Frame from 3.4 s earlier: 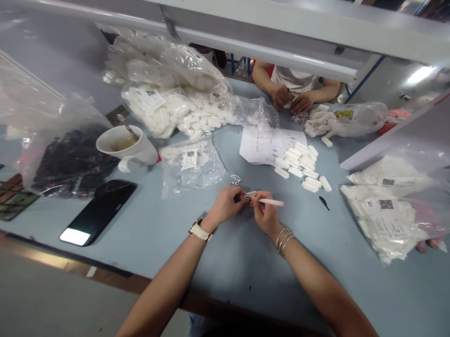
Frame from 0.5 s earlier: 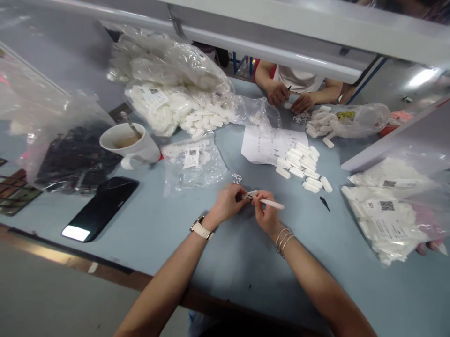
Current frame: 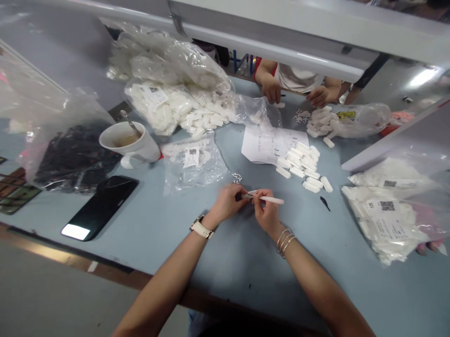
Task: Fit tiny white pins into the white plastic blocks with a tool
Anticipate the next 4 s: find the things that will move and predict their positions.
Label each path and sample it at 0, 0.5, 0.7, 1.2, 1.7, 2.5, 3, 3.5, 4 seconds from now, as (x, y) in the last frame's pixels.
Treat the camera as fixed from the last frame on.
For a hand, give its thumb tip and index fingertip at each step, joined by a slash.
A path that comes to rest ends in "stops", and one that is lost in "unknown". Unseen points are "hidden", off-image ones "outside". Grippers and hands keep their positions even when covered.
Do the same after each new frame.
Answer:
white-handled pick tool: (269, 198) (271, 204) (270, 203) (267, 200) (265, 202) (269, 201) (271, 203) (282, 196) (289, 195)
right hand: (255, 196)/(255, 198) (257, 198)/(255, 202) (257, 198)/(256, 202) (255, 197)/(253, 200) (254, 198)/(252, 200) (255, 198)/(255, 200) (256, 198)/(256, 201) (265, 191)/(268, 195) (278, 188)/(275, 190)

